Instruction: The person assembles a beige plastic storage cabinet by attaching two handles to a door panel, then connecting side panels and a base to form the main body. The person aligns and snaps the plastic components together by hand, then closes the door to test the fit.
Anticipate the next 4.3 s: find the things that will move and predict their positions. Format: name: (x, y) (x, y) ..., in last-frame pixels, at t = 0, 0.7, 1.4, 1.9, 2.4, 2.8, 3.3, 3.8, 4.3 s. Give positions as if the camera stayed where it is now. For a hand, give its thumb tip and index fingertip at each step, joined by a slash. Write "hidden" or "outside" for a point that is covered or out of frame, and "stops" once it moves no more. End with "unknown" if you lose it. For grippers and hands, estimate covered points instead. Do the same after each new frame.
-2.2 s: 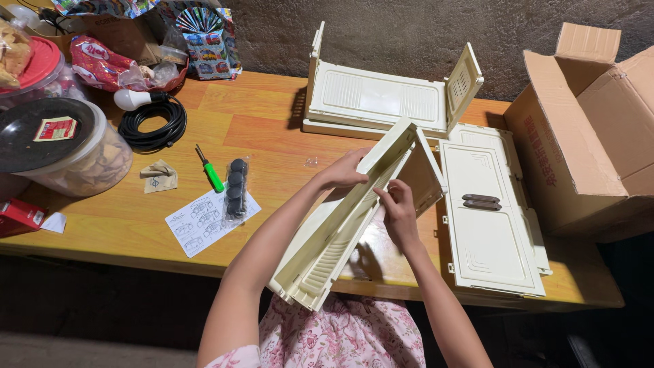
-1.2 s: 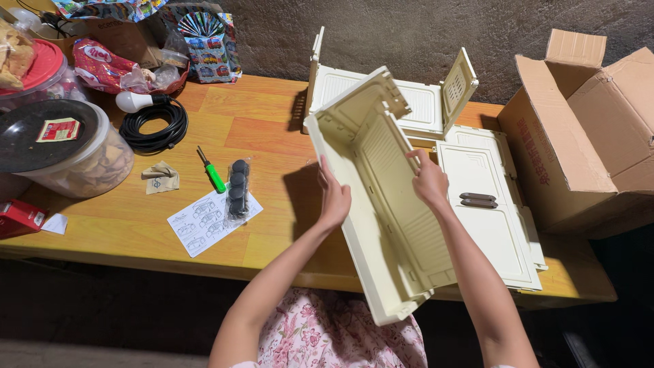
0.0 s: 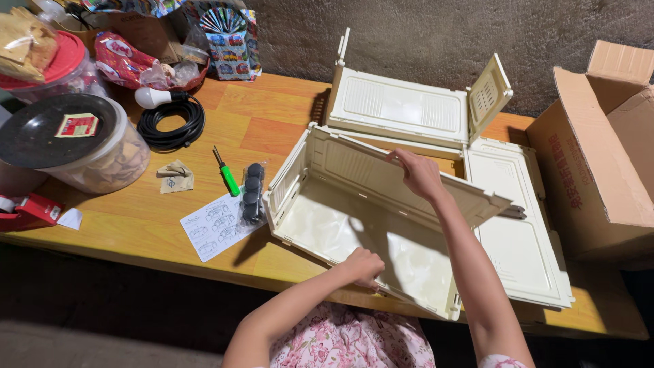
beige plastic cabinet body with hinged panels: (373, 215) (367, 221) (370, 220) (366, 222) (365, 212) (363, 211) (364, 204) stops
left hand: (375, 292)/(370, 278) (370, 295)/(361, 284) (355, 226)/(351, 223) (296, 159)/(297, 140) (286, 164)/(286, 153) (287, 154)/(293, 156) stops
right hand: (408, 170)/(390, 158) (416, 183)/(418, 180) (407, 180)/(402, 170) (339, 168)/(345, 151) (339, 167)/(353, 166) (338, 168)/(327, 151) (303, 157)/(309, 156) (304, 156)/(309, 156) (294, 162)/(305, 154)

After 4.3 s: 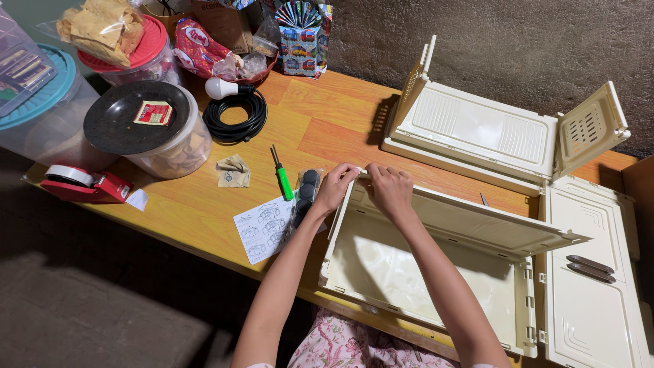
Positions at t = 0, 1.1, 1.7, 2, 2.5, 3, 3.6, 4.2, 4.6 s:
left hand: (355, 172)/(358, 173) (359, 172)/(352, 176) (344, 182)/(356, 188) (344, 183)/(352, 191) (345, 181)/(353, 191) (361, 180)/(369, 178) (402, 194)/(396, 192) (438, 200)/(437, 196) (499, 228)/(494, 214)
right hand: (359, 181)/(372, 174) (360, 181)/(369, 161) (355, 206)/(367, 209) (353, 204)/(366, 208) (354, 206)/(367, 209) (395, 186)/(401, 180) (449, 203)/(454, 200) (528, 234)/(540, 236) (571, 247)/(573, 241)

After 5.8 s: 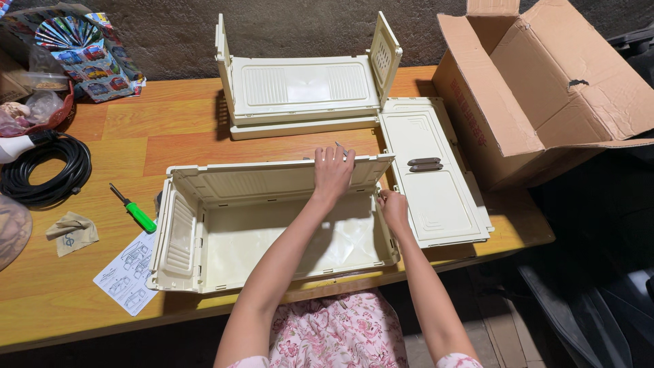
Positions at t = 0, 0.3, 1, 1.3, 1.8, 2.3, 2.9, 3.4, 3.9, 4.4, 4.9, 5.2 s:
beige plastic cabinet body with hinged panels: (281, 212) (306, 209) stops
beige door panel with two brown handles: (428, 171) (428, 171) (428, 171) (427, 169) (428, 161) (406, 124) (337, 243) (329, 251) (274, 169) (243, 175) (248, 185) (247, 188)
left hand: (348, 164)/(347, 157) (383, 177)/(390, 165) (417, 212)/(408, 207) (409, 217)/(406, 208) (405, 215)/(397, 196) (349, 166)/(351, 164) (335, 212)/(334, 207) (340, 208)/(338, 202) (337, 184)/(334, 170) (285, 188)/(279, 173) (286, 191)/(280, 180) (293, 191)/(285, 184)
right hand: (380, 199)/(382, 191) (409, 194)/(414, 188) (438, 196)/(473, 188) (435, 199)/(472, 193) (456, 179)/(468, 192) (448, 147)/(454, 153) (366, 218)/(376, 199) (353, 225)/(365, 209) (345, 190)/(350, 185) (293, 212)/(297, 207) (289, 232)/(289, 214) (295, 226)/(293, 216)

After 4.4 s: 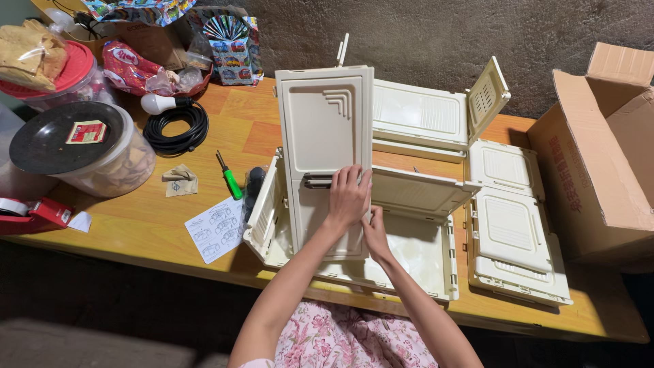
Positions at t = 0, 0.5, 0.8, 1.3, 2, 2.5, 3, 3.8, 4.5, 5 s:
small ribbed beige side panel: (509, 225) (509, 225) (509, 225) (509, 225) (509, 216) (528, 208) (477, 259) (446, 258) (468, 251) (488, 235)
left hand: (370, 186)/(368, 171) (369, 189)/(366, 178) (375, 191)/(370, 182) (440, 216)/(442, 202) (475, 248)/(473, 229) (450, 221)/(451, 222) (444, 244)/(446, 250) (412, 226)/(416, 221) (424, 227)/(427, 222) (425, 223)/(429, 215)
right hand: (360, 214)/(364, 211) (353, 231)/(356, 215) (360, 227)/(359, 218) (444, 213)/(448, 215) (501, 240)/(559, 236) (590, 234)/(573, 232) (529, 221)/(514, 232) (483, 230)/(479, 227) (500, 232)/(496, 231) (499, 212)/(500, 213)

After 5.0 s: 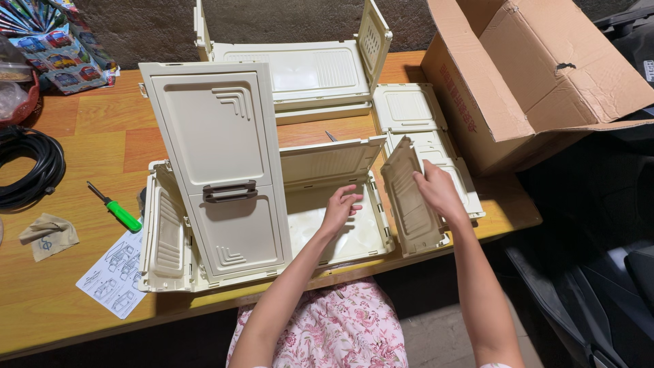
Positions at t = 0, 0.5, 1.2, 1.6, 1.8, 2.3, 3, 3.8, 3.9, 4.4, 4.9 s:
small ribbed beige side panel: (411, 197) (360, 209) (356, 222) (356, 221) (355, 219) (354, 219) (355, 216) stops
left hand: (353, 197)/(355, 186) (356, 187)/(354, 190) (317, 193)/(312, 195) (323, 195)/(302, 195) (330, 202)/(306, 194) (330, 202)/(306, 192) (333, 198)/(307, 185) stops
right hand: (416, 172)/(417, 171) (352, 216)/(360, 190) (379, 210)/(380, 205) (378, 207)/(379, 201) (377, 207)/(378, 202) (374, 208)/(373, 189) (374, 208)/(374, 188) (391, 201)/(375, 186) (392, 201)/(375, 185) (381, 204)/(377, 187) (382, 205)/(383, 200)

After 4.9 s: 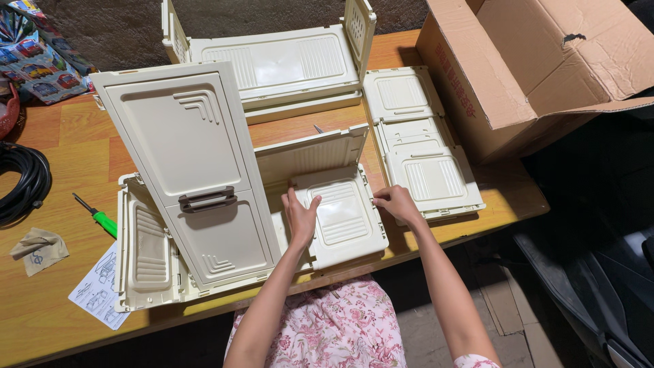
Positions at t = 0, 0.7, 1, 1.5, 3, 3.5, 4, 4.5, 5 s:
right hand: (373, 202)/(374, 197) (373, 201)/(376, 200) (370, 199)/(374, 198) (371, 200)/(374, 200) (380, 218)/(381, 215) (381, 219)/(384, 213) (377, 206)/(379, 206) (372, 199)/(373, 200) (372, 196)/(374, 200)

